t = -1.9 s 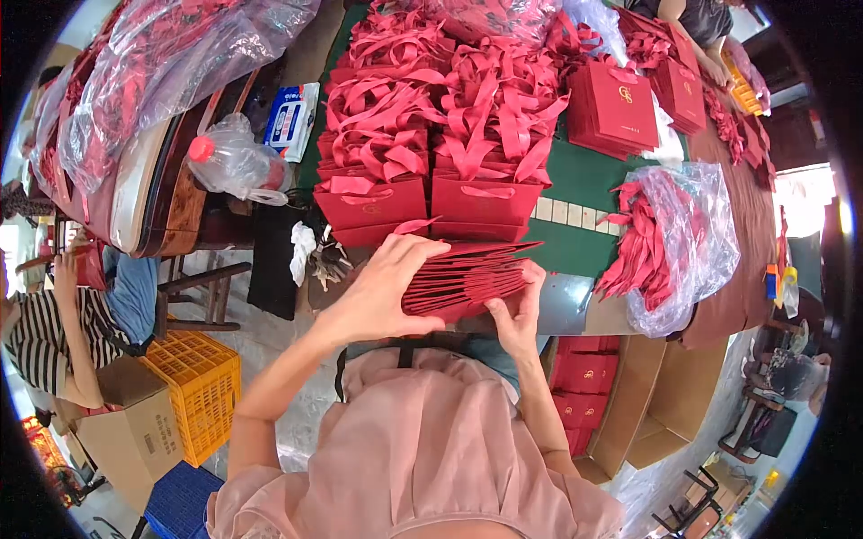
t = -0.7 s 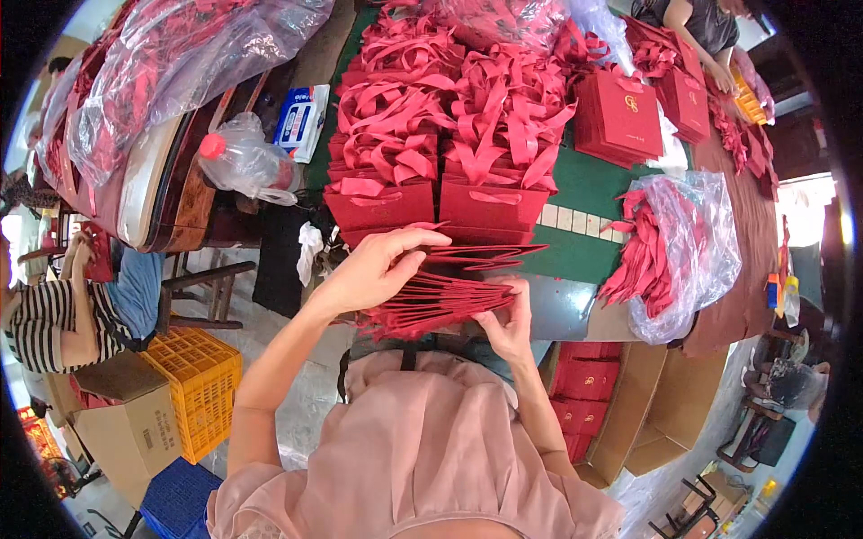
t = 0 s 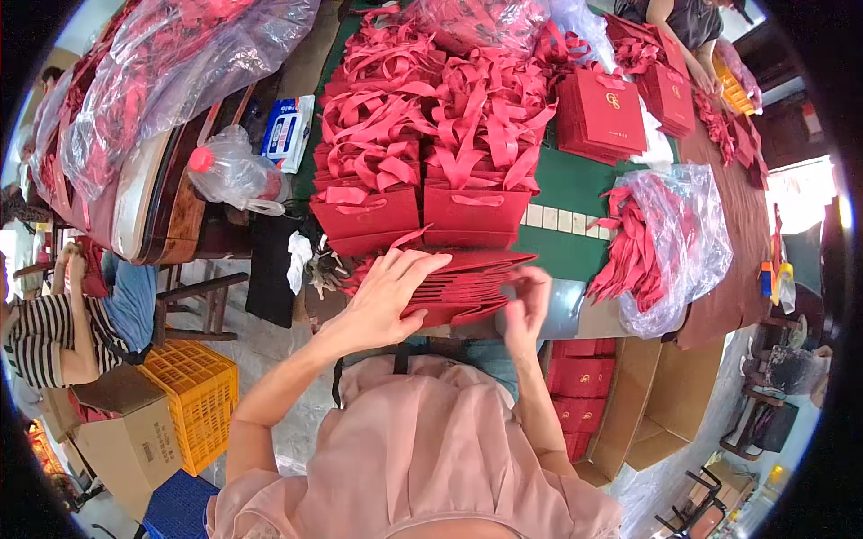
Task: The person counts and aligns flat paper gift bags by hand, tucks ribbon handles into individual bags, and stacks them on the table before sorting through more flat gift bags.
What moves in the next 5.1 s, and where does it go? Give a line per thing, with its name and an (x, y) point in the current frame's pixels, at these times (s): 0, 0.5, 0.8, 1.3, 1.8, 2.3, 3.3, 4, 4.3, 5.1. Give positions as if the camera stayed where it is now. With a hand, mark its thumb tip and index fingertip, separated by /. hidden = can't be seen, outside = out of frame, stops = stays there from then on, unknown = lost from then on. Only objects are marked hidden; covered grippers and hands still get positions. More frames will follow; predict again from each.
stack of red gift bags: (458, 287) (462, 289) (462, 295) (455, 297) (464, 296) (469, 296) stops
left hand: (420, 314)/(445, 256) (423, 320)/(443, 264) (420, 325)/(439, 278) (424, 323)/(426, 273) (444, 326)/(426, 249) (447, 327)/(433, 252) stops
right hand: (507, 299)/(520, 271) (534, 255)/(530, 249) (499, 271)/(492, 260) (526, 306)/(486, 280) (487, 325)/(492, 286) (471, 335)/(509, 274) (516, 328)/(530, 315) (513, 325)/(526, 305) (517, 326)/(527, 302) (545, 286)/(523, 265)

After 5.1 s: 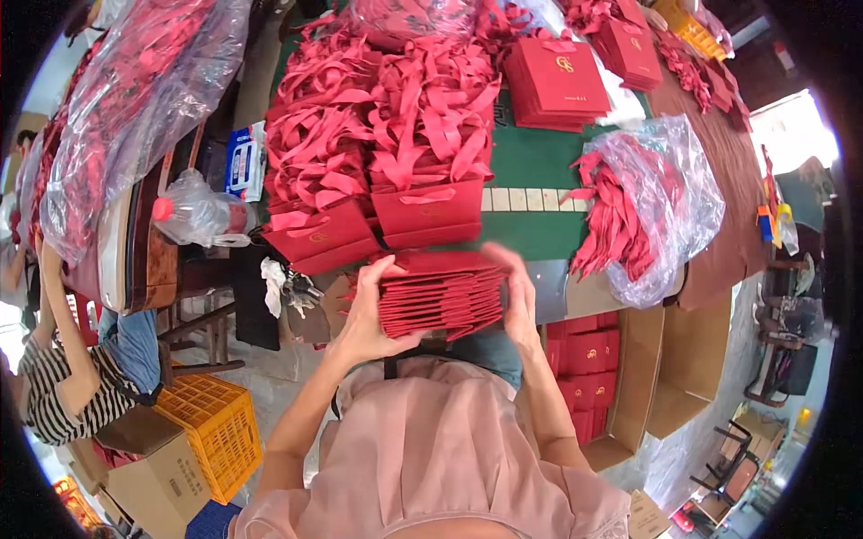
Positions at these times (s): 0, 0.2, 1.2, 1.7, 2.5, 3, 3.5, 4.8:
stack of red gift bags: (440, 296) (430, 306) (436, 310) (431, 315) (432, 300) (440, 301) (439, 295) (535, 285)
few flat red gift bags: hidden hidden (442, 251) (412, 265) hidden hidden hidden hidden
left hand: (421, 330)/(391, 258) (409, 336)/(389, 285) (410, 346)/(394, 294) (409, 348)/(390, 291) (420, 332)/(382, 263) (420, 327)/(397, 282) (417, 317)/(401, 278) (523, 276)/(497, 245)
right hand: (513, 274)/(488, 255) (502, 269)/(471, 268) (505, 267)/(514, 256) (446, 284)/(440, 269) (510, 298)/(467, 259) (448, 327)/(473, 281) (462, 304)/(465, 281) (577, 289)/(593, 262)

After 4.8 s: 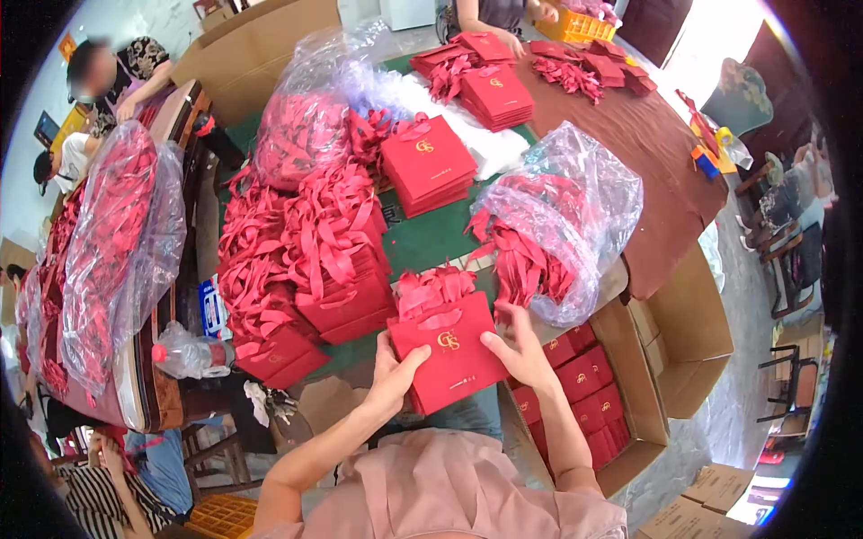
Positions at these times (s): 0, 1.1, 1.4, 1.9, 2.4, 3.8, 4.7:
stack of red gift bags: (448, 348) (459, 242) (457, 238) (456, 247) (456, 242) stops
left hand: (427, 346)/(405, 327) (453, 266)/(415, 244) (454, 263)/(411, 238) (451, 265)/(412, 233) (456, 247)/(429, 215) (339, 310)/(297, 252) (342, 321)/(303, 277)
right hand: (480, 339)/(496, 309) (484, 223)/(498, 218) (482, 221)/(483, 206) (481, 231)/(484, 215) (461, 221)/(469, 199) (357, 307)/(390, 247) (372, 313)/(384, 285)

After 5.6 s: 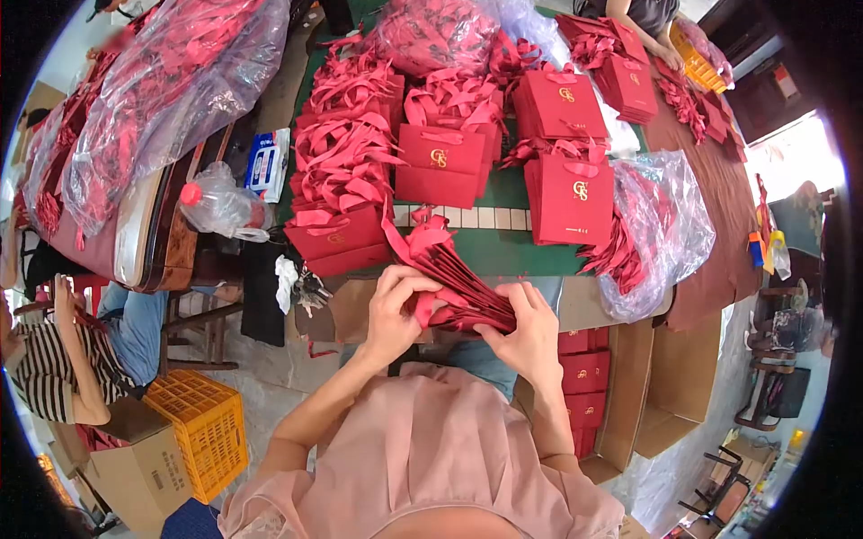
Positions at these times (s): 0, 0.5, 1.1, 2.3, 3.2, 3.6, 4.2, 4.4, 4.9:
stack of red gift bags with ribbons: (456, 286) (450, 290) (447, 288) (457, 300) stops
left hand: (438, 300)/(434, 287) (376, 305)/(361, 289) (436, 330)/(421, 327) (437, 339)/(420, 304) (424, 332)/(413, 270) (421, 325)/(413, 274) (417, 333)/(416, 282) (418, 334)/(413, 279) (416, 336)/(413, 286)
right hand: (484, 324)/(501, 295) (480, 325)/(497, 295) (473, 324)/(490, 291) (490, 308)/(499, 283) (491, 319)/(492, 286) (490, 321)/(492, 286) (498, 283)/(510, 258) (493, 292)/(502, 266) (485, 262)/(492, 242)

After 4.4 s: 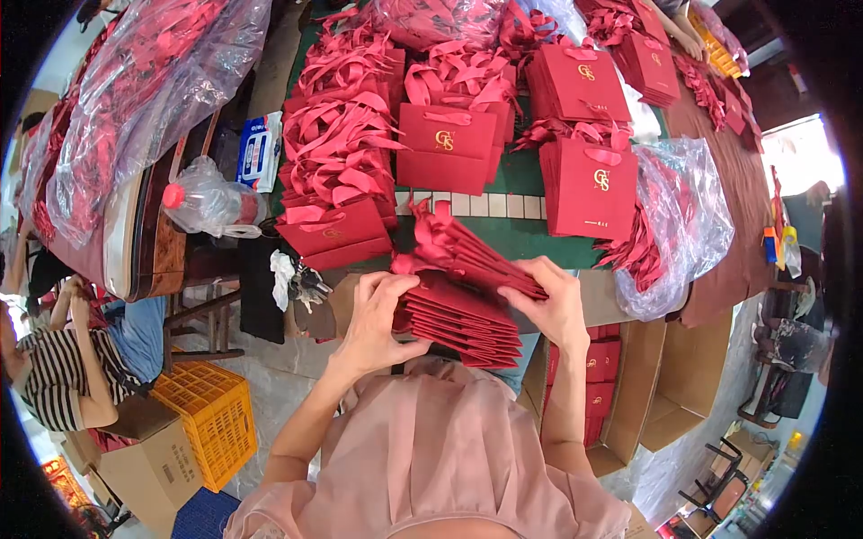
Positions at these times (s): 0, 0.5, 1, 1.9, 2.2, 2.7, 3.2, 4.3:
left hand: (422, 337)/(416, 280) (420, 339)/(416, 288) (430, 336)/(424, 268) (435, 334)/(427, 276) (434, 335)/(422, 273) (436, 333)/(421, 266) (432, 328)/(417, 262) (444, 328)/(426, 243)
right hand: (504, 293)/(515, 265) (497, 262)/(504, 240) (485, 304)/(494, 271) (499, 292)/(486, 279) (490, 304)/(484, 285) (503, 299)/(488, 283) (515, 305)/(497, 294) (549, 302)/(510, 254)

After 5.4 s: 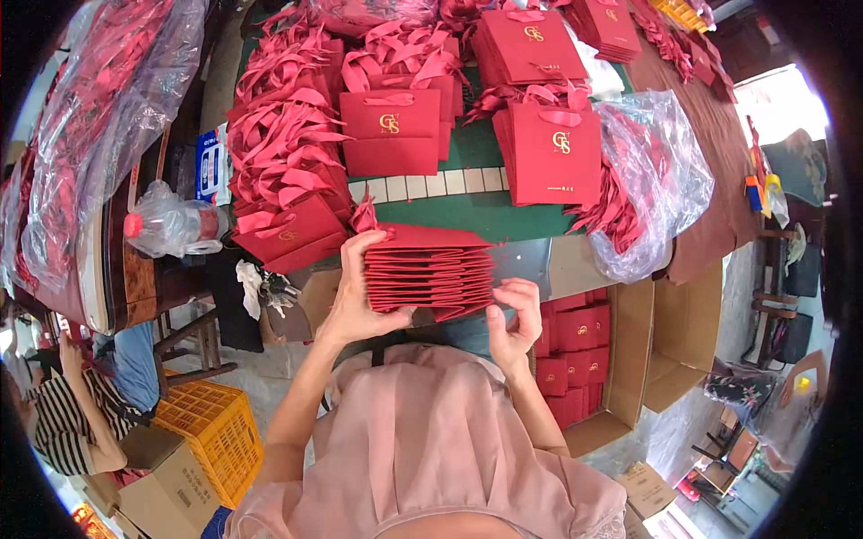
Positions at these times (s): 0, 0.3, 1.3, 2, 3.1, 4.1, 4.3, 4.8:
few red gift bags with gold logo: (390, 131) (390, 131) (390, 131) (410, 137) (396, 220) (413, 209) (443, 183) (410, 222)
right hand: (487, 304)/(495, 294) (488, 302)/(496, 284) (499, 211)/(477, 200) (439, 152)/(457, 135) (438, 243)/(435, 221) (459, 209)/(442, 208) (490, 169)/(475, 170) (450, 218)/(437, 212)

